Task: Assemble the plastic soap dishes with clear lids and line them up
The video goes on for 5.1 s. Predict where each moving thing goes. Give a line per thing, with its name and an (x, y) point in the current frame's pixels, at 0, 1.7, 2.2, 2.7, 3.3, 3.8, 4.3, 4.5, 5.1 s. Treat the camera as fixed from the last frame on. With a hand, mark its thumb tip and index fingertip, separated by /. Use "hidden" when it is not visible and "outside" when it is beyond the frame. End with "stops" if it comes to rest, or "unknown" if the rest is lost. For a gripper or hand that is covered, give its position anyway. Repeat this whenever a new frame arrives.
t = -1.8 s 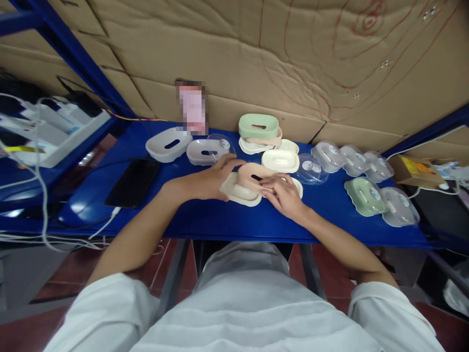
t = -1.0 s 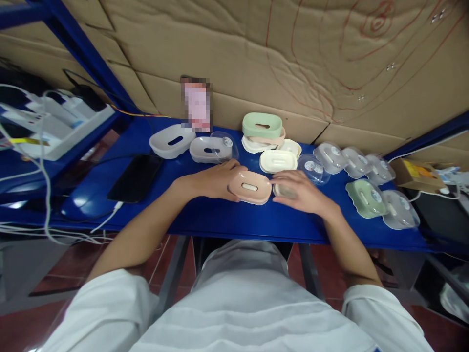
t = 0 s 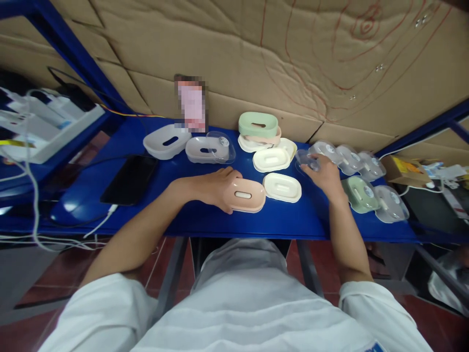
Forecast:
peach soap dish shell: (244, 195) (249, 189) (329, 144) (335, 150) stops
clear plastic lid: (308, 159) (249, 185) (330, 142) (337, 147) stops
cream soap dish base: (282, 187) (282, 187) (282, 187) (282, 187) (282, 187) (269, 187) (265, 187) (261, 187) (260, 187)
clear plastic lid: hidden (313, 169) (313, 169) (312, 168) (308, 169) (309, 165) (321, 175) stops
cream soap dish base: (271, 159) (271, 159) (271, 159) (273, 159) (258, 164) stops
cream soap dish base: (286, 148) (286, 148) (286, 148) (286, 148) (286, 148) (286, 148) (287, 160) (289, 161) (284, 163)
left hand: (231, 213)/(245, 187) (236, 204)/(251, 177) (264, 199)/(273, 170) (262, 192)/(268, 174) (246, 169)/(246, 170) (255, 197)/(255, 190) (253, 200)/(253, 192) (250, 201)/(250, 194) (242, 172)/(243, 165)
right hand: (301, 165)/(308, 157) (252, 208)/(242, 185) (319, 156)/(332, 138) (300, 172)/(297, 167) (287, 173)/(282, 170) (298, 171)/(302, 155) (292, 164)/(290, 165) (304, 158)/(305, 164) (296, 175)/(293, 166)

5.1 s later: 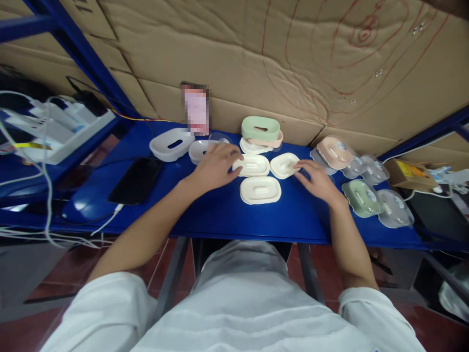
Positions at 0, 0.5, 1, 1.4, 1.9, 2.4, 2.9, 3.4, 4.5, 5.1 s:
cream soap dish base: (260, 190) (261, 190) (256, 190) (257, 195) (256, 187) (256, 187) hidden hidden (300, 169) hidden
gray soap dish shell: (207, 151) (210, 152) (220, 168) (254, 188) (250, 185) (259, 189) (255, 187) (257, 191) (300, 163) (302, 156)
clear plastic lid: (317, 177) (317, 177) (317, 177) (317, 177) (311, 174) (284, 178) (256, 183) (257, 188) (300, 157) (302, 153)
cream soap dish base: (251, 165) (251, 165) (251, 165) (251, 165) (251, 165) (251, 165) (251, 165) (251, 165) (250, 178) (251, 181)
left hand: (243, 175)/(244, 167) (227, 156)/(226, 143) (217, 171)/(214, 170) (249, 204)/(251, 198) (238, 201)/(246, 190) (249, 203)/(254, 184) (252, 203)/(260, 172) (249, 205)/(260, 176) (250, 183)/(245, 179) (247, 187)/(249, 181)
right hand: (296, 177)/(294, 169) (268, 200)/(262, 188) (263, 201)/(256, 184) (261, 206)/(254, 189) (283, 189)/(279, 173) unknown

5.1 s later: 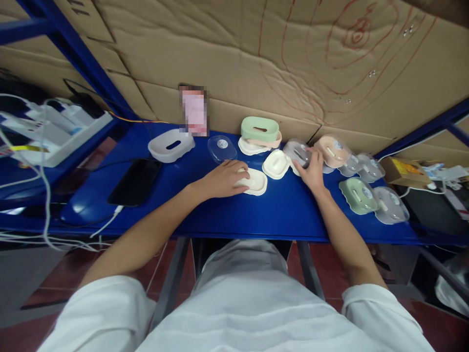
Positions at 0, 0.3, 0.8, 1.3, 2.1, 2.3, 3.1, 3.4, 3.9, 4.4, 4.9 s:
cream soap dish base: (250, 181) (250, 181) (250, 181) (250, 183) (232, 183) (232, 183) (241, 190) (245, 191) (244, 191) (248, 196) (243, 190)
gray soap dish shell: (171, 145) (171, 145) (171, 145) (171, 145) (171, 145) (171, 145) (172, 144) (187, 157) (223, 166) (249, 185) (242, 189)
clear plastic lid: (222, 149) (222, 149) (222, 149) (222, 149) (229, 157) stops
cream soap dish base: (276, 164) (276, 164) (276, 164) (276, 164) (270, 177) (268, 176) (274, 168) stops
left hand: (246, 187)/(247, 181) (246, 188)/(247, 181) (246, 188)/(248, 180) (245, 193)/(248, 181) (226, 165)/(231, 156) (226, 161)/(233, 157) (197, 156)/(193, 137) (190, 166)/(192, 158) (219, 177)/(222, 172) (249, 203)/(251, 193) (225, 171)/(231, 155)
right hand: (294, 160)/(304, 148) (290, 170)/(304, 151) (294, 171)/(304, 150) (292, 165)/(299, 148) (266, 190)/(265, 186) (266, 190)/(262, 183) (256, 205)/(250, 197) (257, 204)/(257, 199) (256, 204)/(253, 198) (260, 199)/(253, 187) (257, 201)/(248, 190)

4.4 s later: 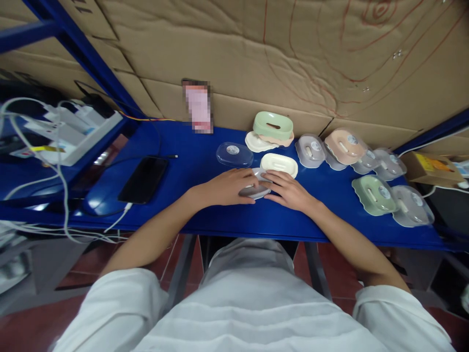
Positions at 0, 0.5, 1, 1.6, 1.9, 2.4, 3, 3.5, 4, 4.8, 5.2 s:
gray soap dish shell: (254, 184) (246, 188) (250, 184) (252, 184) (250, 181) (251, 178) (205, 159) stops
clear plastic lid: (234, 154) (236, 156) (249, 176) (252, 180) (249, 177) (251, 174) (205, 155) stops
cream soap dish base: (279, 165) (279, 165) (279, 165) (279, 165) (279, 165) (279, 165) (279, 165) (265, 179) (259, 183) hidden hidden
green soap dish shell: (273, 125) (273, 125) (273, 125) (273, 125) (273, 125) (273, 125) (274, 126) (283, 156) (259, 174) (263, 175) (266, 175)
cream soap dish base: (259, 143) (259, 143) (259, 143) (259, 143) (259, 143) (259, 143) (259, 143) (259, 143) (259, 143) (275, 143) (270, 151)
left hand: (254, 201)/(256, 191) (230, 168)/(236, 152) (250, 188)/(251, 175) (249, 195)/(258, 185) (249, 197)/(258, 167) (253, 192)/(257, 167) (249, 173)/(257, 153) (253, 187)/(256, 183) (249, 185)/(253, 179) (275, 155)/(276, 123) (260, 142)/(257, 127)
right hand: (265, 198)/(259, 185) (262, 200)/(253, 189) (261, 199)/(260, 170) (264, 196)/(258, 173) (264, 193)/(259, 171) (265, 192)/(257, 171) (284, 148)/(286, 126) (287, 172)/(285, 162) (269, 188)/(262, 181) (269, 189)/(263, 184) (269, 189)/(264, 174)

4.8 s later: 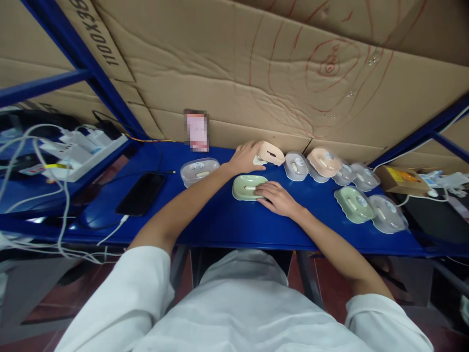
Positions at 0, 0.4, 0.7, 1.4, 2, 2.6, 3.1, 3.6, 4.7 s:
green soap dish shell: (250, 187) (251, 187) (251, 188) (251, 189) (226, 206) (210, 206) (253, 164) stops
clear plastic lid: hidden (248, 156) (251, 182) (251, 185) (226, 203) (210, 203) (253, 161) stops
cream soap dish base: (258, 159) (249, 165) (249, 165) (249, 165) (240, 167) (258, 201) (247, 208) (221, 204) (220, 214)
peach soap dish shell: (270, 154) (270, 154) (270, 154) (270, 154) (274, 159) (293, 185) (285, 192) (280, 199) (224, 214)
clear plastic lid: hidden hidden (251, 156) (251, 156) (255, 159) (264, 185) (261, 187) (255, 185) (254, 187)
left hand: (263, 170)/(264, 144) (249, 159)/(247, 147) (244, 189)/(241, 177) (245, 199)/(243, 186) (220, 220)/(222, 203) (203, 220)/(203, 204) (249, 177)/(252, 163) (209, 230)/(215, 219) (216, 232)/(221, 220)
right hand: (258, 200)/(253, 196) (258, 200)/(253, 187) (258, 201)/(257, 176) (259, 203)/(254, 187) (247, 170)/(248, 150) (268, 202)/(262, 188) (257, 204)/(253, 190) (288, 214)/(281, 203) (263, 198)/(259, 177)

